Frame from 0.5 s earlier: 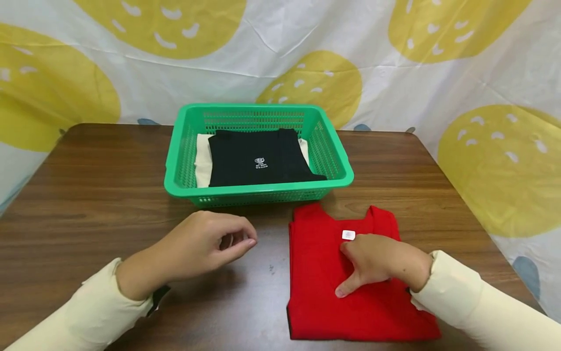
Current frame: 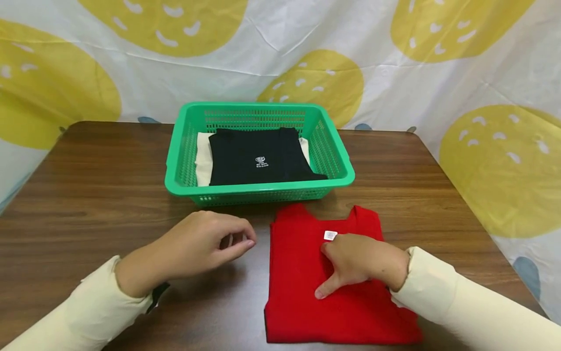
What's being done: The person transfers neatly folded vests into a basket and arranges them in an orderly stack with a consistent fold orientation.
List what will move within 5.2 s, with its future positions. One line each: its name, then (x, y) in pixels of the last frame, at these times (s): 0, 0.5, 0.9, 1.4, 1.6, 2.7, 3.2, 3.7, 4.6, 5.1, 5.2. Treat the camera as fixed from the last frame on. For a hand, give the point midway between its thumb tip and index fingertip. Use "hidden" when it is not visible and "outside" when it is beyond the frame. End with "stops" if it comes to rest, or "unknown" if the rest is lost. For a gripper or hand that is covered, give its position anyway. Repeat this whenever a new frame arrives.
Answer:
folded red vest: (333, 279) (309, 280) (288, 281) (276, 282) (262, 283) stops
left hand: (250, 243) (246, 242) (244, 239) (236, 235) (228, 242) (201, 238) (204, 240) (209, 240) (219, 242) (217, 247) (215, 250)
right hand: (319, 274) (296, 274) (278, 275) (266, 277) (254, 281) (299, 223) (296, 223) (292, 225) (293, 240) (299, 253) (299, 254)

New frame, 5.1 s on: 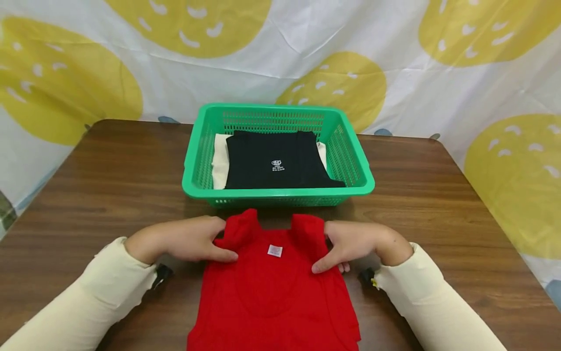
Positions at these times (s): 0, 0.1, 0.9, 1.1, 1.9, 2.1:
folded red vest: (273, 290) (274, 290) (274, 289) (276, 286) (280, 228) (282, 220)
left hand: (231, 250) (229, 253) (231, 256) (231, 255) (228, 204) (229, 193)
right hand: (314, 260) (313, 262) (305, 252) (307, 251) (327, 207) (330, 199)

